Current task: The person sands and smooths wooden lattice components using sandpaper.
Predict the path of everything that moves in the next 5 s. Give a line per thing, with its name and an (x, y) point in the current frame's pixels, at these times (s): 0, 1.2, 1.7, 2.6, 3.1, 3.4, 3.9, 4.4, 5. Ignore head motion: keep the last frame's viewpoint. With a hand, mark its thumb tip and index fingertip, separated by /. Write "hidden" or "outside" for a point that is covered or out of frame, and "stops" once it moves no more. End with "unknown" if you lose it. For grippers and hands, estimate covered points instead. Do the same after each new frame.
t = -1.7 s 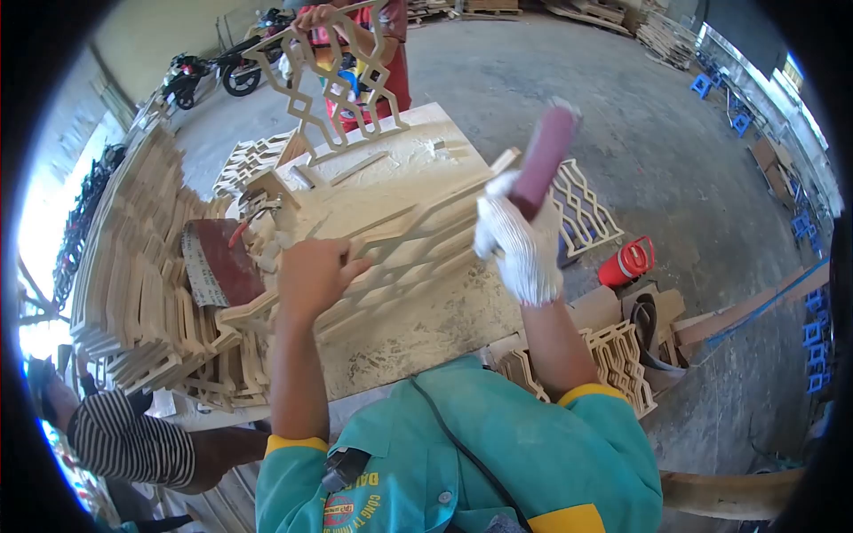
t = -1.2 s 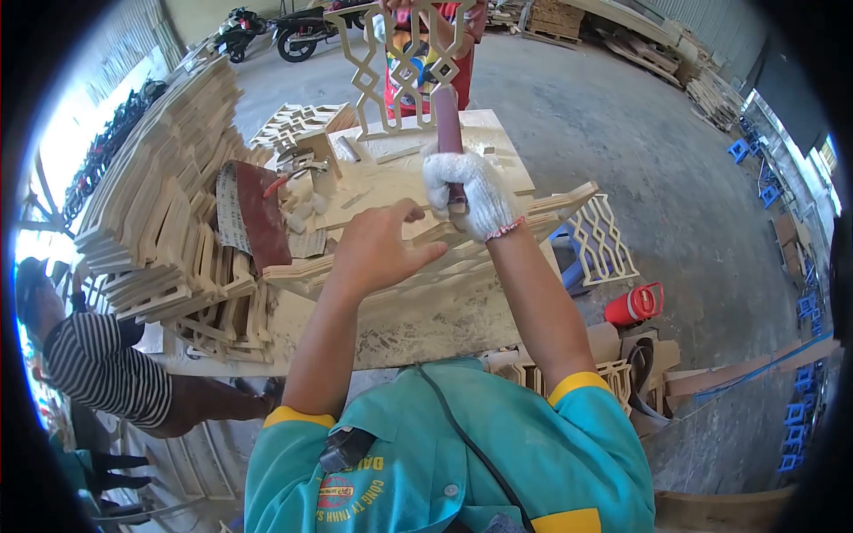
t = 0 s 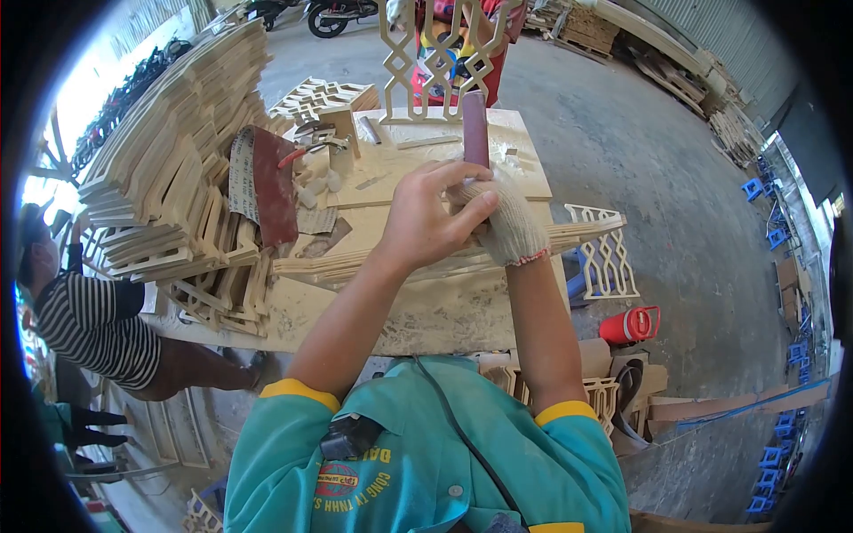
maroon sandpaper stick: (476, 139) (474, 141) (472, 139) (472, 136) (472, 137) (472, 137) (472, 136) (471, 134) (530, 250)
wooden lattice panel: (450, 260) (450, 260) (450, 260) (450, 260) (450, 260) (450, 260) (450, 260) (450, 260) (447, 232)
left hand: (491, 199)/(483, 179) (486, 199)/(478, 190) (486, 194)/(476, 189) (487, 193)/(475, 187) (486, 193)/(474, 188) (485, 193)/(474, 189) (486, 192)/(474, 188) (486, 190)/(473, 184) (446, 210)/(425, 199)
right hand: (458, 182)/(455, 172) (460, 187)/(456, 171) (457, 185)/(452, 175) (457, 182)/(449, 173) (457, 184)/(448, 176) (459, 182)/(451, 170) (456, 180)/(452, 164) (457, 176)/(453, 172) (522, 277)/(543, 238)

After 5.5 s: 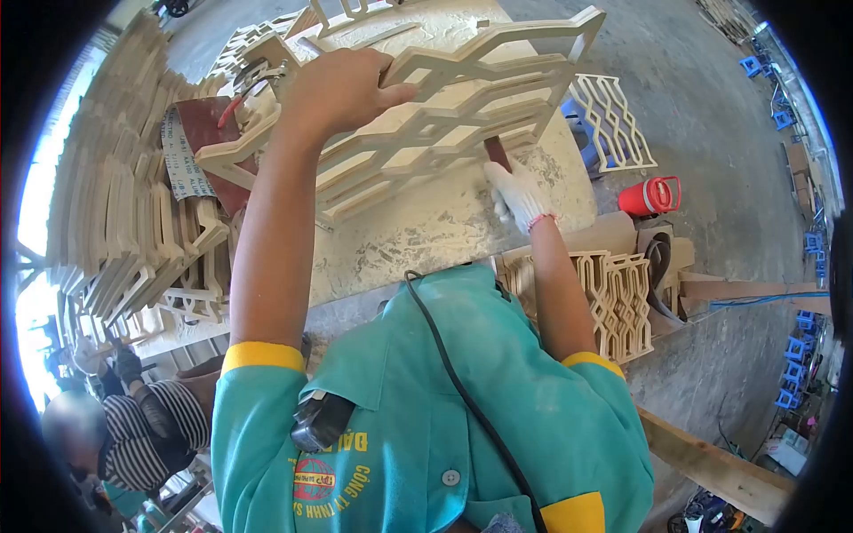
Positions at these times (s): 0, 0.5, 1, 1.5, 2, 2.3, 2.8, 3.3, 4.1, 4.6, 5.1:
maroon sandpaper stick: (498, 157) (497, 164) (508, 174) (470, 164) (479, 161) (487, 157) (489, 159) hidden hidden hidden hidden
wooden lattice panel: (424, 127) (427, 126) (428, 132) (427, 135) (423, 121) (422, 115) (420, 114) (450, 134) (432, 134) stops
left hand: (410, 92)/(378, 89) (409, 94)/(377, 90) (413, 97)/(379, 93) (413, 102)/(383, 96) (402, 78)/(374, 77) (398, 72)/(371, 73) (398, 69)/(372, 69) (418, 113)/(372, 99) (479, 162)/(469, 157) (489, 159)/(484, 159) (477, 165)/(474, 165)
right hand: (485, 174)/(489, 175) (483, 184)/(499, 198) (500, 206)/(502, 189) (467, 200)/(470, 193) (471, 207)/(479, 196) (474, 204)/(482, 196) (475, 201)/(483, 196) outside outside outside outside

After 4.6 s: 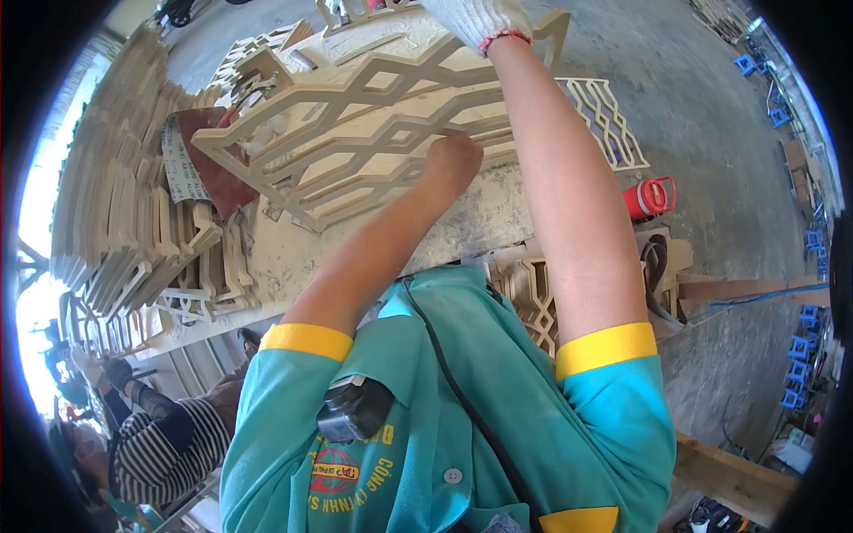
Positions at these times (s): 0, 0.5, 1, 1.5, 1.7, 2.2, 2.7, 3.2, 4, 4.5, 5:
maroon sandpaper stick: hidden hidden hidden hidden hidden (497, 193) (460, 161) (453, 157) (447, 158) (448, 162) (454, 155)
wooden lattice panel: (399, 133) (399, 135) (403, 137) (402, 139) (404, 146) (413, 147) (409, 148) (402, 141) (401, 132) stops
left hand: (465, 159)/(462, 160) (454, 165)/(452, 166) (463, 210)/(474, 207) (453, 238)/(444, 230) (381, 111)/(356, 84) (409, 122)/(376, 108) (407, 126)/(387, 116) (397, 112)/(379, 116) (398, 105)/(382, 104) stops
right hand: outside outside outside outside outside (492, 236)/(501, 231) (455, 201)/(462, 187) (451, 199)/(457, 184) (443, 210)/(451, 190) (437, 210)/(442, 183) (452, 192)/(450, 181)

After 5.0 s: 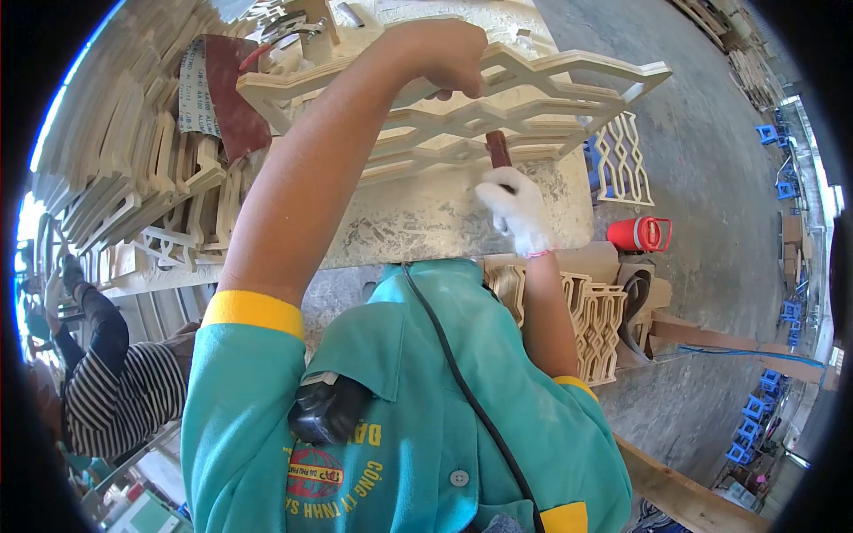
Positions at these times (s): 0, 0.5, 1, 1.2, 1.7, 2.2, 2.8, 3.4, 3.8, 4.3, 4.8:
maroon sandpaper stick: (500, 155) (493, 154) (489, 145) (496, 158) (498, 153) (510, 150) (555, 168) (536, 150) (541, 151) (626, 144) (566, 97)
wooden lattice panel: (460, 115) (459, 116) (461, 116) (460, 116) (461, 111) (463, 111) (469, 124) (468, 126) (472, 129) (518, 87) (526, 56)
left hand: (470, 90)/(451, 85) (469, 94)/(449, 89) (470, 90)/(452, 88) (468, 91)/(452, 84) (469, 88)/(454, 82) (467, 88)/(451, 82) (478, 103)/(453, 88) (478, 108)/(454, 91) (479, 109)/(451, 91) (442, 100)/(429, 75) (421, 135)/(409, 114)
right hand: (489, 190)/(487, 179) (489, 195)/(495, 189) (481, 182)/(487, 178) (484, 197)/(493, 191) (486, 192)/(497, 184) (484, 188)/(498, 189) (544, 199)/(551, 213) (540, 168)/(548, 184) (522, 178)/(535, 190) (587, 194)/(595, 197) (554, 153)/(564, 150)

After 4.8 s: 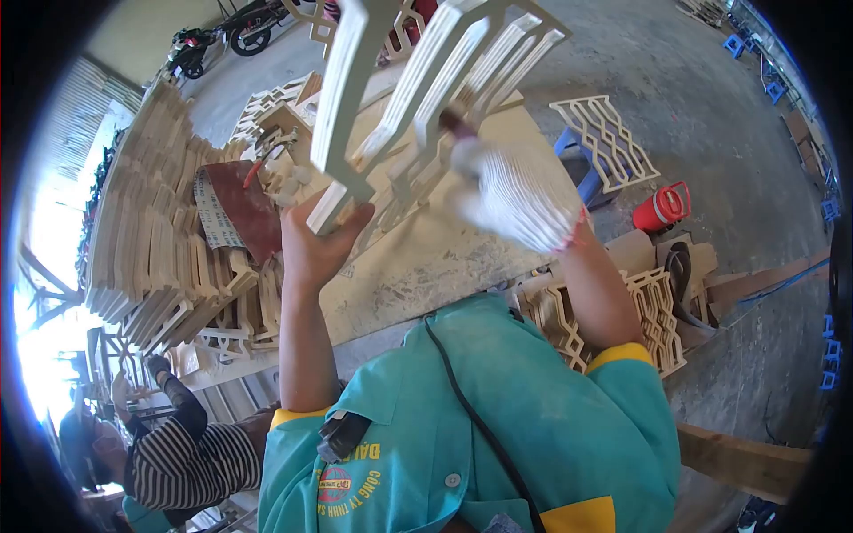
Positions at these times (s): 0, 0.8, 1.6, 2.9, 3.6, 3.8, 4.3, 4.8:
maroon sandpaper stick: (460, 129) (471, 107) (455, 157) (436, 150) (427, 139) (425, 144) (431, 168) (431, 170)
wooden lattice panel: (420, 113) (412, 111) (400, 140) (388, 153) (384, 153) (385, 152) (398, 159) (396, 153)
left hand: (368, 210)/(357, 197) (369, 225)/(360, 215) (366, 254)/(355, 228) (387, 241)/(378, 236) (354, 237)/(363, 235) (352, 241)/(364, 246) (359, 235)/(373, 253) (366, 241)/(361, 207)
right hand: (470, 180)/(481, 172) (472, 186)/(482, 174) (472, 217)/(482, 208) (453, 218)/(461, 213) (462, 193)/(467, 188) (453, 208)/(459, 200) (459, 202)/(461, 194) (456, 218)/(459, 208)

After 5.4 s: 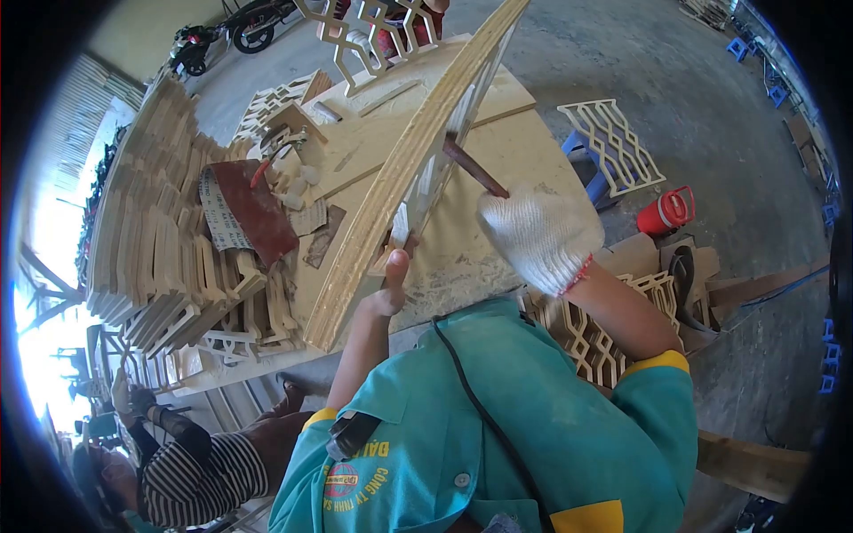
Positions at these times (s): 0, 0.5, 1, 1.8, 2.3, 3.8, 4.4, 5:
maroon sandpaper stick: (477, 169) (486, 171) (454, 195) (435, 193) (444, 208) (445, 213) (430, 202) (442, 198)
wooden lattice panel: (426, 173) (410, 163) (407, 185) (412, 187) (425, 190) (412, 202) (399, 165) (394, 176)
left hand: (393, 249)/(407, 230) (376, 253)/(396, 235) (344, 274)/(381, 254) (355, 279)/(389, 260) (362, 283)/(395, 267) (376, 248)/(387, 251) (368, 239)/(379, 243) (371, 238)/(378, 237)
right hand: (490, 224)/(500, 219) (504, 254)/(523, 237) (472, 276)/(488, 266) (464, 268)/(461, 252) (468, 268)/(463, 256) (437, 276)/(453, 265) (418, 277)/(434, 255) (442, 279)/(460, 260)

